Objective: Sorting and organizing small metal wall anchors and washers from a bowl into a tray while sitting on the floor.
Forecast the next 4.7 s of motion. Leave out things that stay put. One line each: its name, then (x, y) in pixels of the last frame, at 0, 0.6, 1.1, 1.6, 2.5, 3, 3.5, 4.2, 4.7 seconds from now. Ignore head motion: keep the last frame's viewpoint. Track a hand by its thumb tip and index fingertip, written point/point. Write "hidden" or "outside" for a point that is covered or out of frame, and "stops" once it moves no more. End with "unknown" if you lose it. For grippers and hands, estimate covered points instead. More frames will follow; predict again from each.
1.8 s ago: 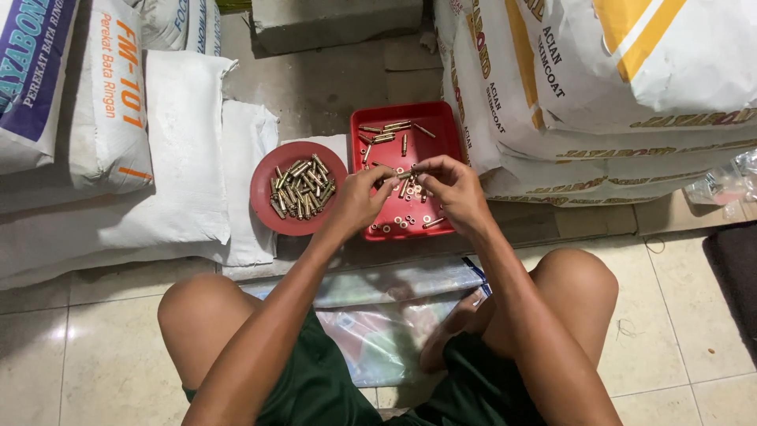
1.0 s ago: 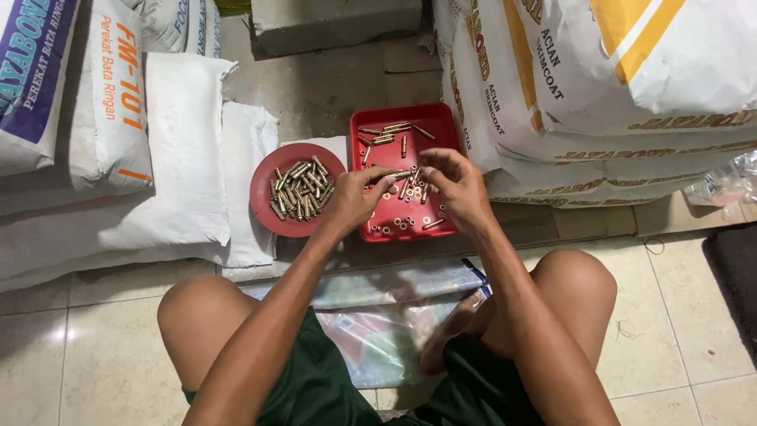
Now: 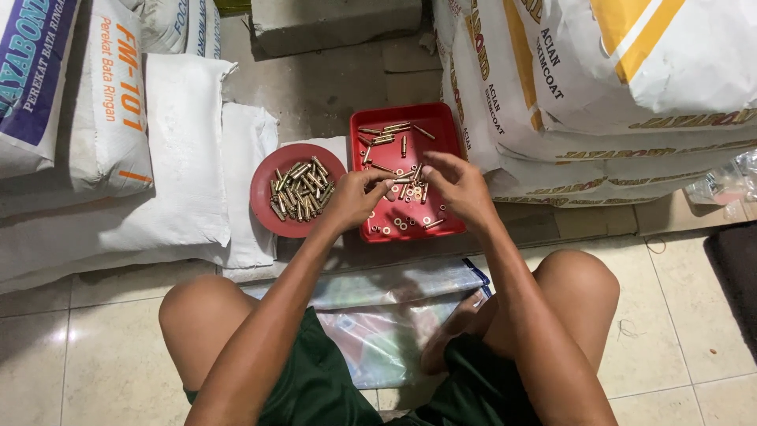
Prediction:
brass sleeve wall anchor: hidden hidden hidden hidden (327, 192) (395, 181) (409, 188) (404, 181) (404, 174)
left hand: (387, 186)/(397, 178) (392, 189)/(391, 156) (335, 219)/(334, 213) (287, 220)/(288, 215) (324, 189)/(323, 189) (387, 182)/(389, 174) (400, 199)/(400, 196) (395, 182)/(389, 207) (391, 179)/(397, 174)
right hand: (423, 172)/(425, 152) (439, 165)/(436, 154) (377, 229)/(369, 222) (303, 217)/(312, 210) (329, 200)/(328, 188) (412, 182)/(413, 194) (417, 174)/(420, 208) (415, 169)/(407, 186) (418, 167)/(418, 179)

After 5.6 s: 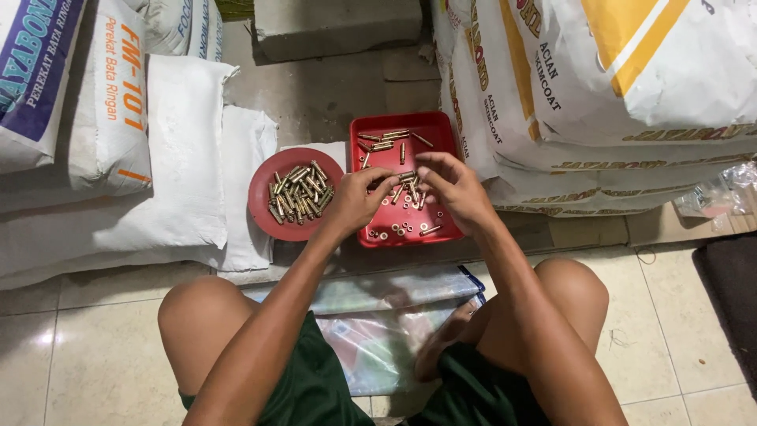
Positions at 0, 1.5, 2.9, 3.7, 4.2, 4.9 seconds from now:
brass sleeve wall anchor: (406, 175) (403, 178) (377, 167) stops
left hand: (393, 182)/(398, 179) (390, 175)/(391, 196) (385, 187)/(387, 175) (293, 225)/(296, 213) (288, 224)/(293, 210) (296, 195)/(295, 193)
right hand: (419, 170)/(418, 157) (419, 172)/(415, 168) (407, 199)/(409, 178) (314, 217)/(314, 211) (310, 206)/(312, 201) (307, 206)/(301, 194)

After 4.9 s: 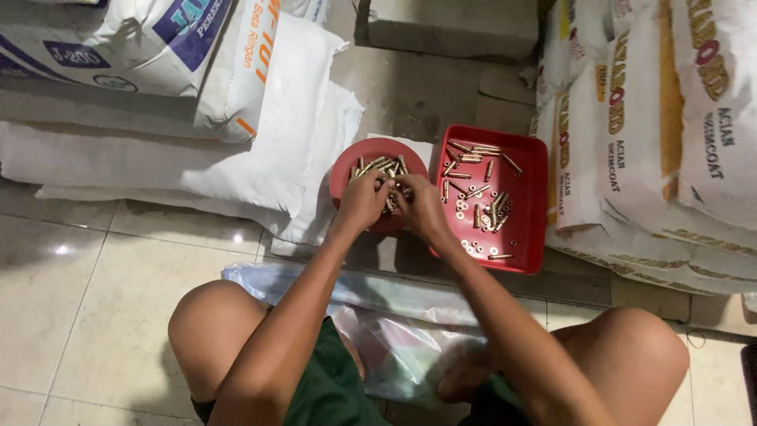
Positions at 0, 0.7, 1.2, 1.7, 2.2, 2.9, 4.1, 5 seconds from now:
brass sleeve wall anchor: (392, 183) (515, 213) (524, 226) (519, 208) (509, 210) (499, 211) (501, 211) (505, 209)
left hand: (389, 181)/(384, 178) (509, 227)/(510, 221) (516, 229)/(508, 235) (503, 199)/(492, 222) (494, 213)/(483, 228) (494, 212)/(496, 209) (494, 211)/(484, 219) (492, 207)/(480, 220)
right hand: (396, 194)/(393, 181) (534, 215)/(531, 204) (529, 225)/(525, 244) (527, 214)/(524, 212) (524, 213)/(509, 224) (510, 218)/(503, 219) (512, 214)/(504, 220) (511, 216)/(512, 196)

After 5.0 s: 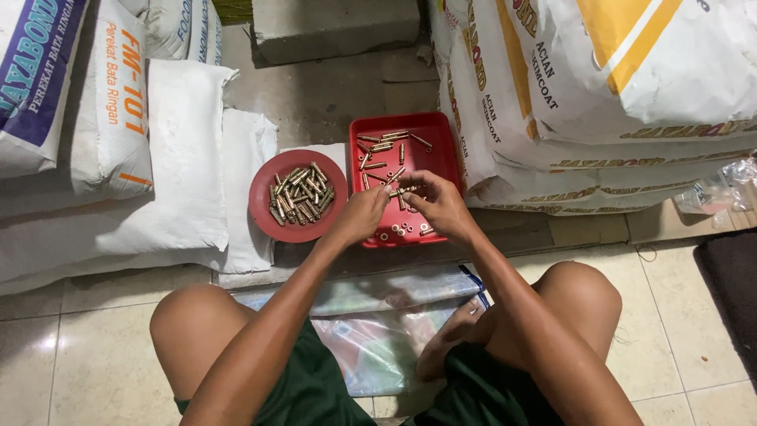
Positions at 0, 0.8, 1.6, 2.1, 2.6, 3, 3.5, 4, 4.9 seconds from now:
left hand: (386, 193)/(384, 208) (384, 193)/(381, 209) (385, 190)/(387, 204) (388, 197)/(394, 193) (375, 209)/(381, 197) (334, 216)/(335, 215) (285, 220)/(285, 211) (285, 222)/(286, 213) (358, 192)/(359, 197)
right hand: (403, 197)/(400, 177) (403, 197)/(399, 183) (401, 194)/(397, 177) (407, 205)/(405, 194) (401, 213)/(394, 199) (357, 256)/(363, 247) (299, 204)/(305, 200) (297, 208)/(304, 207) (374, 191)/(376, 181)

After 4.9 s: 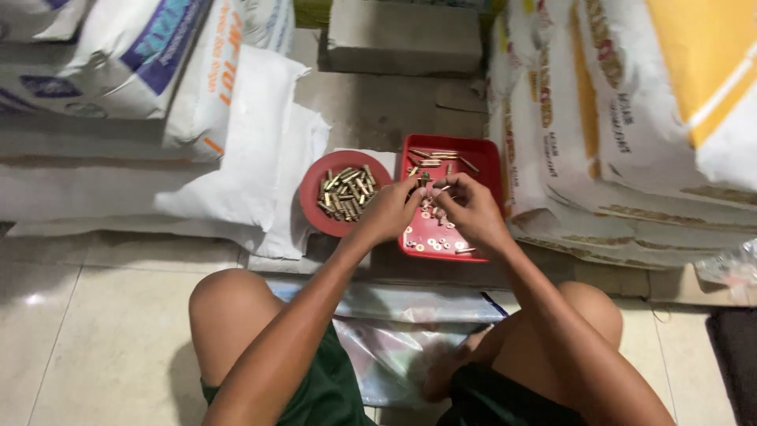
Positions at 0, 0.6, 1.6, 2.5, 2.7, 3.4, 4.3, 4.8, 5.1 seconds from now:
brass sleeve wall anchor: (431, 191) (462, 204) (464, 196) (465, 200) (462, 197) (466, 194) (459, 199) stops
left hand: (421, 193)/(418, 199) (455, 207)/(454, 211) (454, 202)/(452, 201) (451, 198)/(447, 213) (449, 200)/(446, 209) (469, 340)/(480, 345) (453, 200)/(456, 191) (449, 189)/(449, 202) (445, 189)/(443, 210)
right hand: (433, 195)/(435, 187) (467, 193)/(473, 218) (478, 195)/(477, 209) (476, 195)/(469, 203) (472, 205)/(468, 193) (479, 195)/(474, 192) (478, 196)/(469, 193) (468, 197)/(464, 206) (468, 198)/(462, 212)

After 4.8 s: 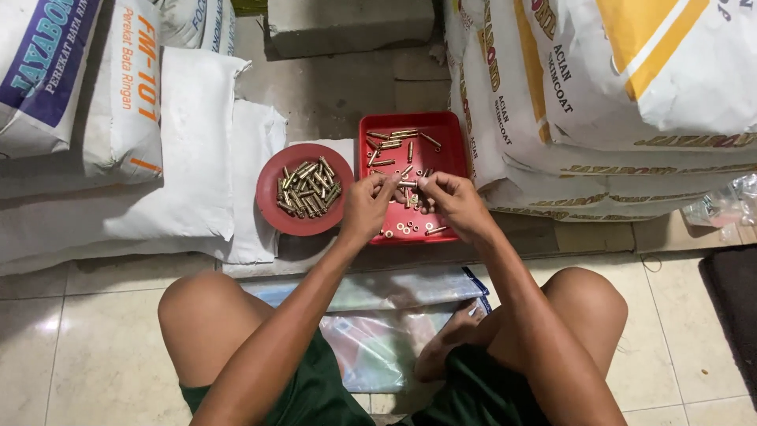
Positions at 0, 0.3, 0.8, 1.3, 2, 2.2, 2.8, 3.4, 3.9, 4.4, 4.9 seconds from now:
left hand: (398, 176)/(402, 189) (395, 177)/(398, 198) (402, 188)/(408, 178) (397, 180)/(405, 171) (396, 180)/(403, 170) (397, 180)/(402, 171) (399, 180)/(406, 175) (406, 187)/(405, 173) (382, 200)/(381, 185) (308, 208)/(308, 199) (289, 213)/(291, 204)
right hand: (422, 182)/(419, 191) (422, 183)/(417, 198) (421, 176)/(417, 185) (425, 173)/(421, 183) (425, 170)/(431, 145) (420, 177)/(416, 177) (418, 184)/(417, 169) (423, 191)/(419, 177) (416, 192)/(416, 176) (335, 226)/(335, 220) (303, 215)/(306, 202)

